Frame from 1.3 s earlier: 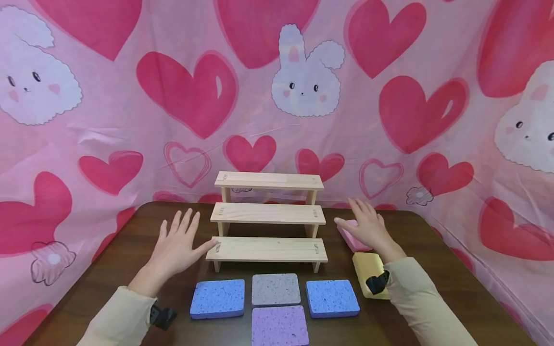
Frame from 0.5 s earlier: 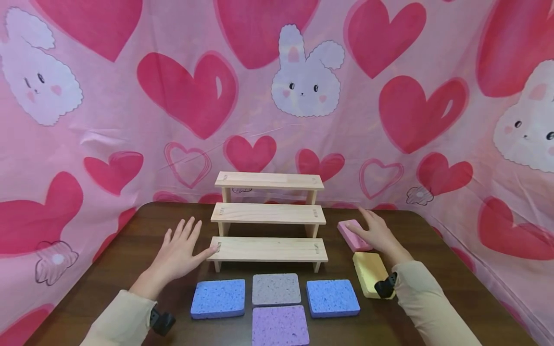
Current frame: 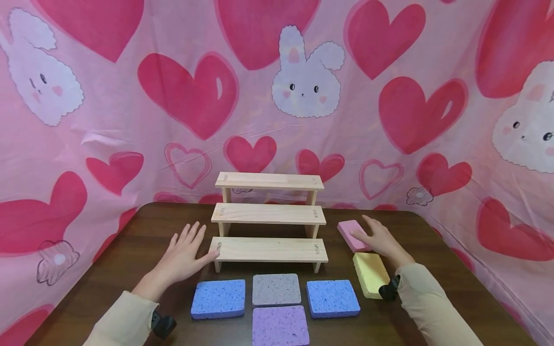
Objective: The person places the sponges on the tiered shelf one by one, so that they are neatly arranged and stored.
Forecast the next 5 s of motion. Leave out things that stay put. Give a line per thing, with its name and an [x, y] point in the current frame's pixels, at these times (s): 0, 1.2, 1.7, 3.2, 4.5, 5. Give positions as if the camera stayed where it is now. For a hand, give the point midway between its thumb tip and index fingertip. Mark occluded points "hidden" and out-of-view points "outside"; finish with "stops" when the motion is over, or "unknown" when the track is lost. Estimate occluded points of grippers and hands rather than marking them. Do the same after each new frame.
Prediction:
pink sponge: [354, 235] [354, 235] [353, 235] [360, 227] [359, 193] [345, 184]
right hand: [359, 225] [356, 243] [358, 244] [366, 235] [366, 199] [353, 192]

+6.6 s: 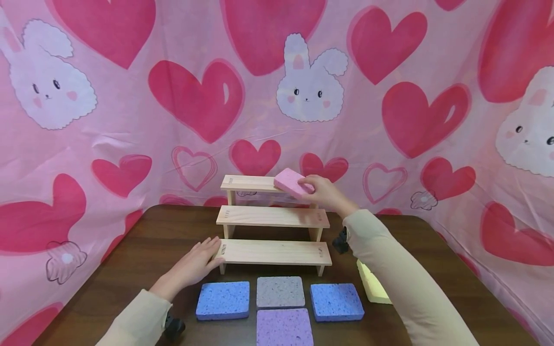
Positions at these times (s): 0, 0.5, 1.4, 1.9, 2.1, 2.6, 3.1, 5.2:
pink sponge: [293, 184] [279, 186] [259, 185] [257, 182] stops
right hand: [299, 190] [284, 191] [264, 193] [264, 188] [265, 186] [265, 183] [264, 183] [303, 212]

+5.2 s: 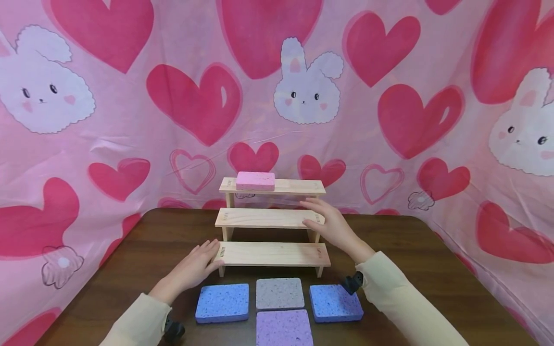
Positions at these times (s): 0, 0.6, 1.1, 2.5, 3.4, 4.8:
right hand: [302, 213] [324, 225] [343, 234] [368, 274] [373, 284] [383, 280]

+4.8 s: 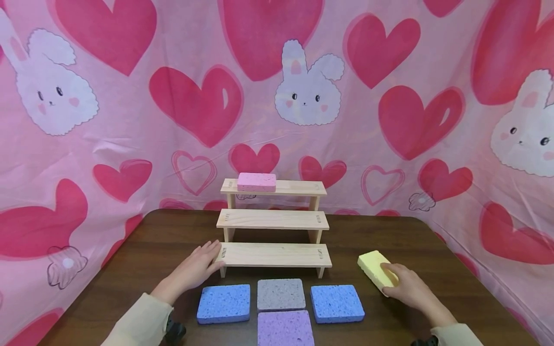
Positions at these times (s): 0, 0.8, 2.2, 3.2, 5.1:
yellow sponge: [379, 272] [378, 256] [354, 220] [331, 199] [303, 189]
right hand: [384, 281] [385, 265] [363, 229] [339, 206] [310, 195]

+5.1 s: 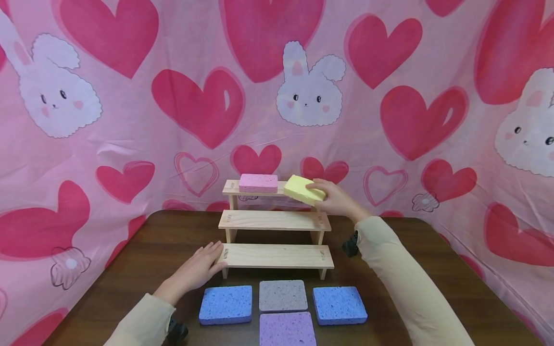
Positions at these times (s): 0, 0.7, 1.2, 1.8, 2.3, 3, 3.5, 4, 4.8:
right hand: [312, 196] [315, 190] [314, 187] [313, 187] [313, 187] [312, 195] [313, 213] [320, 232] [330, 266]

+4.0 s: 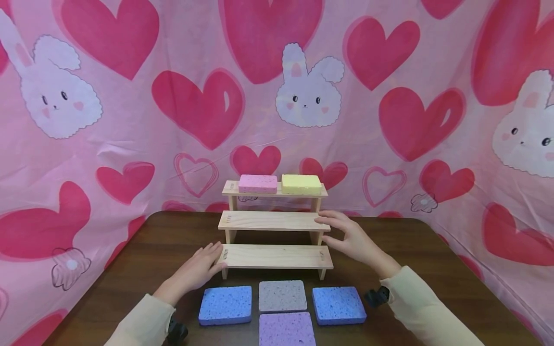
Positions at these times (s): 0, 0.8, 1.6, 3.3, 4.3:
blue sponge: [338, 305] [338, 305] [338, 305] [339, 301] [335, 287]
right hand: [319, 232] [329, 266] [341, 297] [344, 308] [339, 294]

